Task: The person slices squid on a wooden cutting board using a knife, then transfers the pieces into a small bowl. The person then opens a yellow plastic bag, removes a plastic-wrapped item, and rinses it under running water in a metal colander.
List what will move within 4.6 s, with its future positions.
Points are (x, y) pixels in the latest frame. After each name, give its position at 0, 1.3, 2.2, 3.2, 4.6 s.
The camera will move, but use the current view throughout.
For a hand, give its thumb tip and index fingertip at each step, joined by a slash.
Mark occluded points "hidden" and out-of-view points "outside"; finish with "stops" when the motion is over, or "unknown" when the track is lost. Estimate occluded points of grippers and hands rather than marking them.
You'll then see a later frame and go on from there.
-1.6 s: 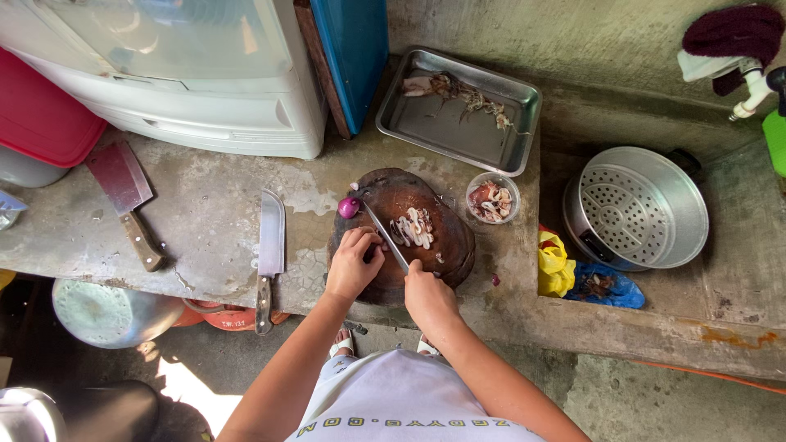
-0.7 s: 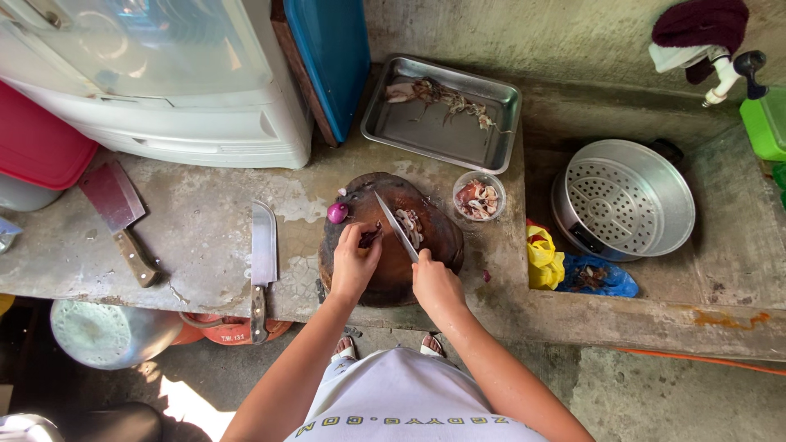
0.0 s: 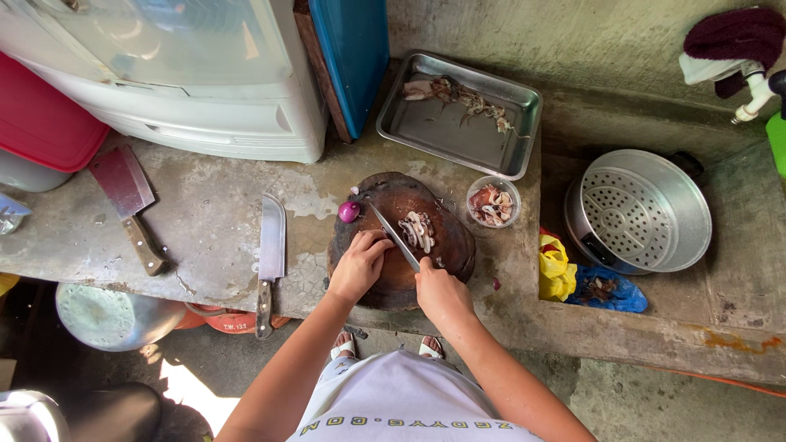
pointed kitchen knife with white handle: (397, 238) (391, 245) (457, 239) (549, 197) (537, 157)
sliced squid rings: (414, 231) (413, 233) (413, 231) (489, 204) (489, 204)
large bunch of squid tentacles: (470, 101) (470, 101) (470, 101) (470, 101) (498, 104)
left hand: (384, 253)/(391, 244) (378, 250)/(377, 242) (405, 238)/(384, 210) (466, 168)/(469, 166) (499, 100)/(497, 102)
right hand: (418, 274)/(429, 273) (409, 280)/(419, 281) (467, 269)/(472, 275) (556, 228)/(558, 233) (520, 179)/(530, 176)

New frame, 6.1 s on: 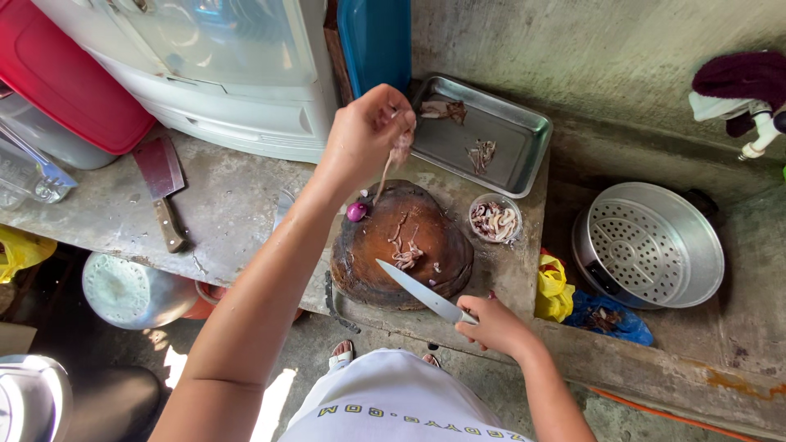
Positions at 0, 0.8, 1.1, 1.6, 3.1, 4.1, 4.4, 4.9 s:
pointed kitchen knife with white handle: (427, 296) (439, 268) (419, 270) (436, 271) (419, 275) (409, 257) (438, 274) (436, 272)
left hand: (412, 114)/(408, 117) (378, 226)/(377, 218) (392, 248)/(392, 240) (401, 237)/(391, 226) (392, 257)/(390, 253) (388, 261)/(389, 256) (372, 246)/(368, 233) (372, 243)/(371, 231)
right hand: (457, 326)/(459, 320) (451, 311)/(457, 306) (432, 309)/(443, 304) (446, 313)/(456, 307) (436, 316)/(446, 311) (437, 305)/(438, 294) (459, 318)/(467, 313) (451, 316)/(462, 312)

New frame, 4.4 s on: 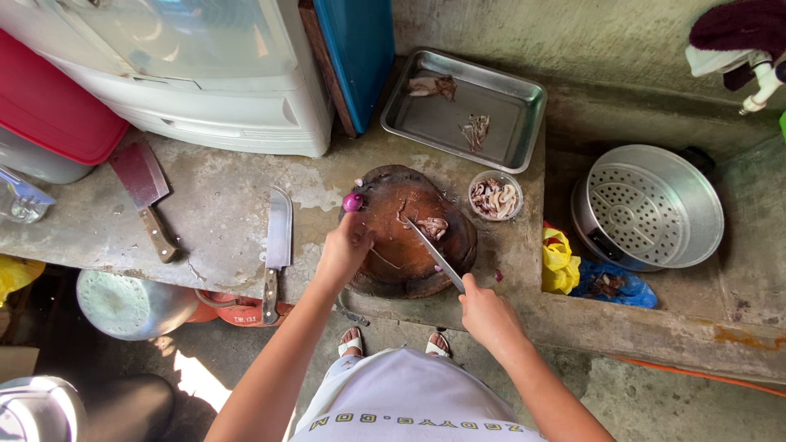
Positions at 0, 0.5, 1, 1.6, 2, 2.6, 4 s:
pointed kitchen knife with white handle: (438, 257) (436, 255) (423, 256) (440, 259) (436, 258) (447, 255) (411, 256)
left hand: (368, 235)/(364, 222) (368, 232)/(365, 220) (379, 234)/(379, 229) (373, 240)/(380, 235) (370, 248)/(387, 239) (365, 247)/(373, 244) (379, 238)/(378, 234)
right hand: (464, 299)/(472, 293) (456, 298)/(466, 293) (450, 287)/(462, 284) (472, 289)/(482, 285) (471, 284)/(474, 277) (475, 279)/(481, 273) (434, 294)/(445, 292)

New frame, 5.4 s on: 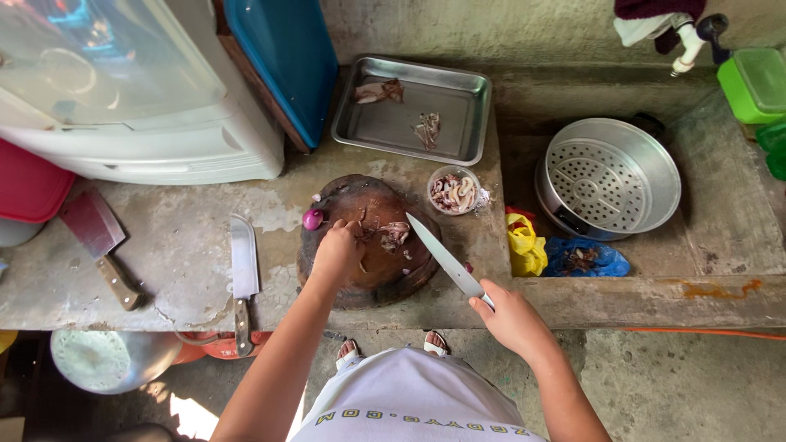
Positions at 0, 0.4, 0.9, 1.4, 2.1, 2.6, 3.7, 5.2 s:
pointed kitchen knife with white handle: (448, 262) (495, 245) (523, 229) (467, 229) (431, 239) (413, 266) (394, 247) (415, 241)
large bunch of squid tentacles: (387, 233) (399, 238) (397, 239) (396, 206) (343, 214) (332, 221) (366, 244) (377, 238)
left hand: (364, 245)/(359, 230) (429, 157)/(422, 149) (436, 170)/(439, 167) (409, 206)/(396, 201) (348, 209)/(352, 198) (342, 224)/(345, 220) (373, 247)/(370, 239) (358, 240)/(359, 230)
right hand: (472, 301)/(484, 298) (512, 287)/(521, 283) (535, 274)/(541, 266) (485, 267)/(495, 266) (453, 281)/(463, 278) (439, 298)/(450, 296) (418, 283)/(427, 282) (436, 281)/(447, 274)

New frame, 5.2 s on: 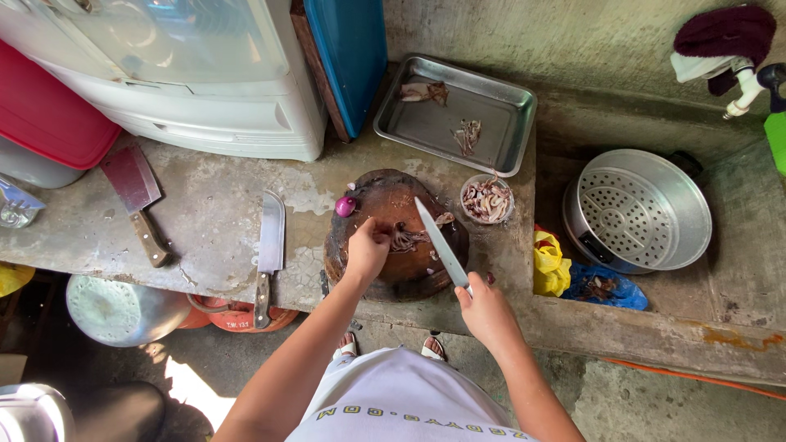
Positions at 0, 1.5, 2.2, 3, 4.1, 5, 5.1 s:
pointed kitchen knife with white handle: (442, 246) (429, 275) (422, 261) (410, 222) (443, 212) (545, 225) (544, 216)
large bunch of squid tentacles: (404, 237) (409, 229) (400, 234) (397, 232) (396, 208) (498, 200) (488, 199)
left hand: (385, 236)/(387, 226) (389, 234)/(380, 237) (390, 241)/(384, 244) (384, 245)/(372, 253) (382, 211)/(381, 200) (489, 196)/(509, 191) (481, 181)/(495, 173)
right hand: (458, 288)/(470, 283) (451, 313)/(462, 311) (440, 302)/(451, 299) (422, 262)/(432, 263) (451, 255)/(461, 251) (545, 267)/(555, 264) (545, 259)/(553, 258)

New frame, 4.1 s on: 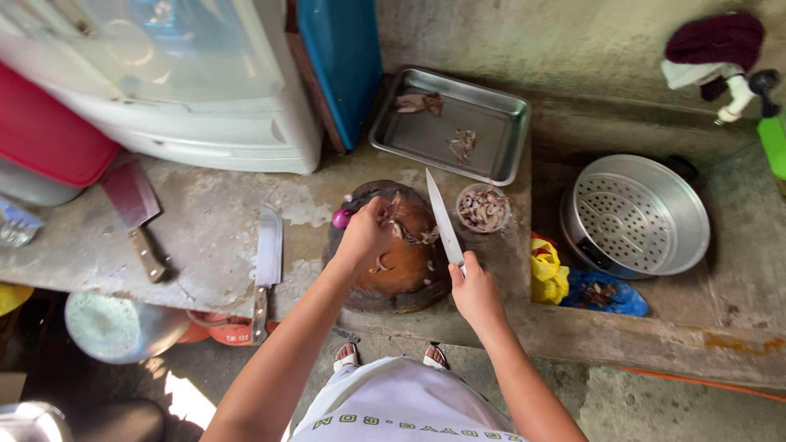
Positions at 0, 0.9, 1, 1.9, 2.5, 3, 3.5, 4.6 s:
pointed kitchen knife with white handle: (445, 222) (547, 235) (546, 227) (517, 203) (462, 219) (468, 237) (446, 259) (431, 260)
large bunch of squid tentacles: (398, 219) (499, 210) (490, 208) stops
small bunch of squid tentacles: (463, 145) (463, 145) (463, 145) (463, 130) (379, 209) (420, 235) (407, 251) (404, 249)
left hand: (384, 222)/(382, 211) (491, 206)/(510, 201) (482, 191)/(496, 183) (465, 122)/(460, 125) (392, 194)/(377, 187) (419, 231)/(405, 227) (395, 251)/(405, 243) (402, 257)/(401, 251)
right hand: (452, 266)/(463, 262) (547, 278)/(557, 274) (547, 270)/(555, 268) (521, 242)/(527, 247) (472, 261)/(480, 266) (478, 279)/(486, 286) (465, 296)/(470, 296) (453, 301)/(461, 297)

